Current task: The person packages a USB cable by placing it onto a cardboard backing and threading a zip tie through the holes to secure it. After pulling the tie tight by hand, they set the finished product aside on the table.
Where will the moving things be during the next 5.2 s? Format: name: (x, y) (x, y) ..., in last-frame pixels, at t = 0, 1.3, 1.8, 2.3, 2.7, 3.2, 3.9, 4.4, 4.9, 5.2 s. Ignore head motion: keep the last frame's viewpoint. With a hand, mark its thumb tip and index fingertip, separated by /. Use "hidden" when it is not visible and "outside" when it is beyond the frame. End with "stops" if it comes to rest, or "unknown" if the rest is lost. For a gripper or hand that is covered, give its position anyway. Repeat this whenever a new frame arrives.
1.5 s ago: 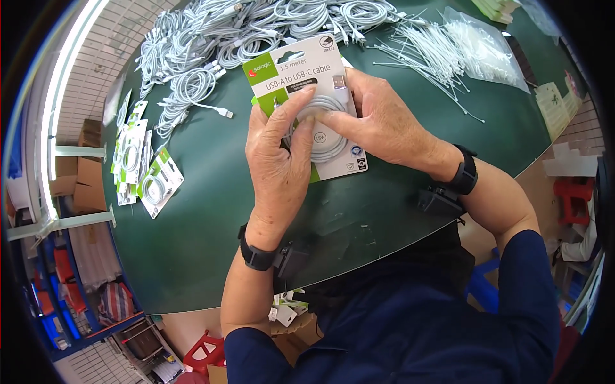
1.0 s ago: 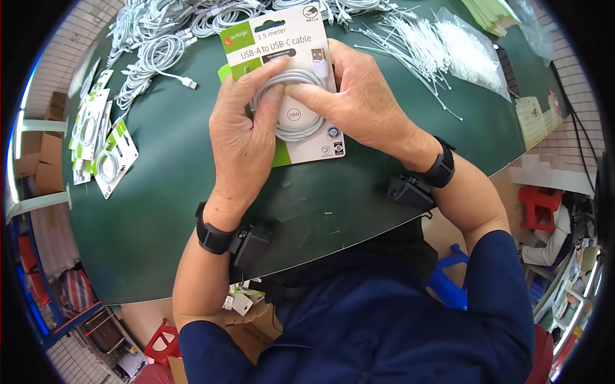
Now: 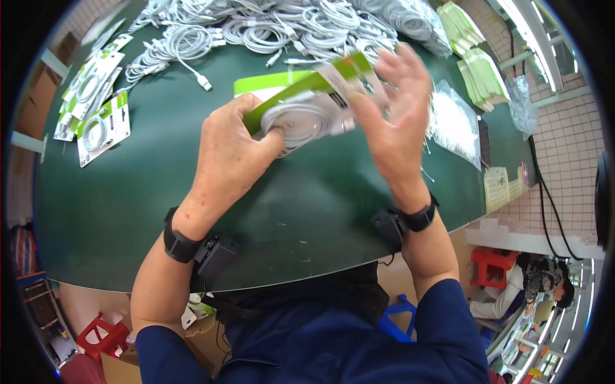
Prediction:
green and white backing card: (309, 104) (298, 125) (284, 137) (272, 114) (275, 130) (245, 97) (269, 105) (267, 108) stops
coiled white USB cable: (298, 121) (299, 127) (282, 140) (275, 122) (277, 144) hidden hidden hidden hidden hidden
white zip tie: hidden hidden hidden hidden (363, 86) (343, 97) (347, 94) (367, 157) (361, 154) (351, 148)
left hand: (274, 132)/(274, 110) (278, 113)/(257, 98) (271, 120)/(266, 103) (257, 108)/(251, 90) (256, 118)/(264, 113) (241, 100)/(240, 81) (277, 127)/(260, 109) (279, 133)/(270, 120) (277, 133)/(272, 120) (281, 134)/(276, 121)
right hand: (349, 95)/(379, 57) (316, 126)/(322, 89) (297, 134)/(300, 109) (369, 112)/(374, 108) (368, 96)/(373, 97) (342, 101)/(343, 98) (352, 100)/(351, 96) (348, 149)/(348, 139) (341, 153)/(336, 142) (333, 149)/(332, 139)

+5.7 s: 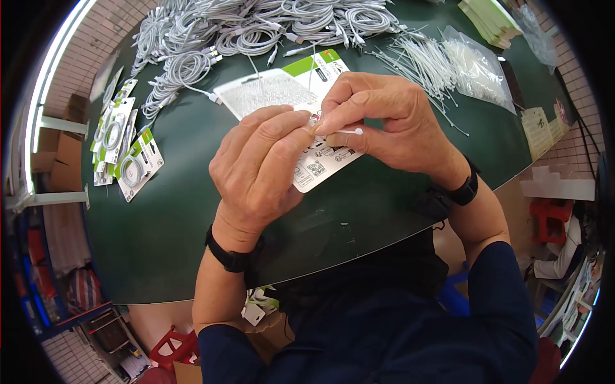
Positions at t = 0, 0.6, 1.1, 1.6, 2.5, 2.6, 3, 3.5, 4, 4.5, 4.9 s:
green and white backing card: (288, 120) (301, 122) (306, 144) (311, 124) (299, 122) (300, 122) (300, 123) (315, 131) (322, 139) (318, 134) (317, 134)
coiled white USB cable: hidden (310, 148) (311, 144) (323, 128) (308, 125) (309, 125) (309, 127) (320, 136) (326, 142) (322, 139) (322, 138)
white zip tie: (338, 132) (285, 77) (307, 139) (314, 116) (324, 137) (323, 139) (327, 149) (337, 116) (326, 93) (316, 110) (315, 111)
left hand: (310, 141)/(306, 131) (280, 127)/(278, 118) (269, 104)/(280, 94) (312, 119)/(297, 91) (285, 114)/(281, 89) (286, 115)/(283, 90) (287, 115)/(284, 90) (303, 120)/(297, 93) (310, 124)/(304, 97) (306, 123)/(301, 96) (306, 123)/(299, 95)
right hand: (336, 136)/(324, 131) (355, 102)/(346, 75) (321, 131)/(308, 134) (325, 111)/(331, 106) (322, 150)/(337, 139) (322, 151)/(337, 141) (323, 159)/(338, 147) (330, 130)/(348, 119) (327, 101)/(320, 90) (335, 133)/(325, 131) (333, 124)/(329, 120)

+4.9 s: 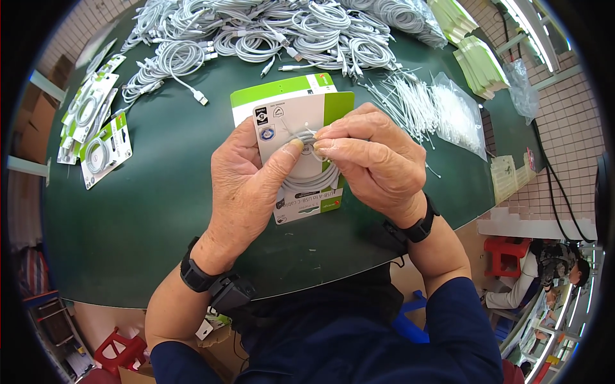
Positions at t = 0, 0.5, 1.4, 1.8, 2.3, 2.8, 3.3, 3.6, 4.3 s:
green and white backing card: (304, 156) (306, 158) (309, 161) (307, 168) (320, 170) (323, 189) (321, 174) (306, 178) (321, 124)
coiled white USB cable: (307, 161) (310, 163) (313, 168) (313, 175) (323, 177) (326, 196) (323, 183) (308, 188) (319, 119)
white zip tie: (310, 133) (313, 132) (314, 140) (314, 152) (317, 158) (319, 174) (313, 155) hidden hidden
right hand: (323, 150)/(325, 146) (327, 144)/(329, 139) (324, 140)/(323, 133) (321, 145)/(320, 139) (345, 104)/(342, 100) (319, 145)/(323, 149) (311, 120)/(323, 118) (341, 92)/(347, 92) (327, 105)/(312, 97)

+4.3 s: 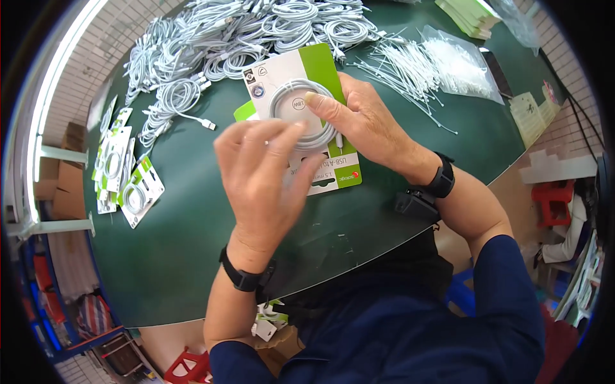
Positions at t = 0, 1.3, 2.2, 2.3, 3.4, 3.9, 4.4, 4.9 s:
green and white backing card: (305, 119) (310, 118) (301, 125) (298, 127) (121, 172) stops
coiled white USB cable: (303, 115) (308, 115) (304, 126) (300, 127) (120, 176) stops
coiled white USB cable: (179, 96) (179, 96) (179, 96) (179, 96) (179, 96) (180, 95) (159, 74) (244, 94)
left hand: (302, 154)/(294, 126) (328, 147)/(325, 137) (277, 128)/(266, 113) (275, 131)/(267, 117) (137, 156)/(141, 150) (184, 107)/(188, 89) (158, 72)/(149, 65) (229, 90)/(228, 69)
right hand: (307, 100)/(297, 95) (309, 92)/(305, 84) (304, 115)/(301, 86) (301, 117)/(295, 90) (305, 131)/(296, 128) (309, 138)/(305, 136) (306, 140)/(303, 138) (296, 158)/(290, 164)

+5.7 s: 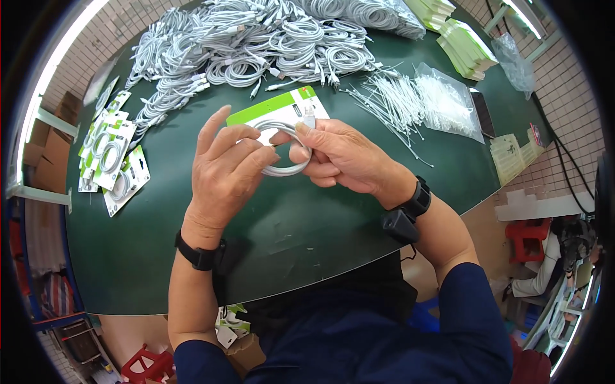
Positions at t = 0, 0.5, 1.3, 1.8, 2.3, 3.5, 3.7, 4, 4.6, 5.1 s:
coiled white USB cable: (281, 149) (301, 107) (281, 143) (280, 159) (285, 185) (279, 131) (277, 135) (282, 130) (286, 138) (293, 149)
left hand: (263, 158)/(272, 150) (274, 161)/(265, 137) (249, 124)/(271, 117) (243, 125)/(267, 125) (279, 178)/(285, 166) (305, 175)/(288, 115) (305, 175)/(301, 125) (293, 166)/(301, 145) (281, 172)/(296, 158) (280, 180)/(298, 169)
right hand: (303, 120)/(284, 143) (318, 97)/(303, 111) (297, 123)/(283, 148) (290, 138)/(282, 156) (290, 181)/(305, 197) (296, 126)/(290, 147) (293, 129)/(282, 138) (302, 120)/(287, 107) (290, 164)/(280, 140) (303, 181)/(293, 162)

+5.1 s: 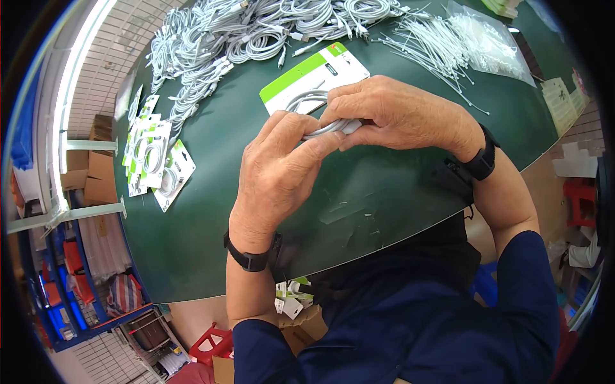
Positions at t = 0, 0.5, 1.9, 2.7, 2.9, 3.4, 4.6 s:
coiled white USB cable: (318, 115) (325, 104) (347, 29) (349, 12) (309, 59) (315, 74) (308, 102)
green and white backing card: (313, 79) (313, 79) (321, 87) (323, 89) (340, 128) (314, 139) (307, 110)
left hand: (321, 148)/(336, 134) (330, 149)/(327, 140) (316, 112)/(301, 72) (264, 99)/(272, 87) (299, 152)/(305, 142) (325, 168)/(310, 152) (312, 136)/(317, 112)
right hand: (346, 146)/(331, 126) (355, 142)/(345, 118) (350, 44)/(356, 34) (366, 39)/(369, 23) (334, 82)/(335, 65) (331, 98)/(333, 82) (334, 133)/(334, 120)

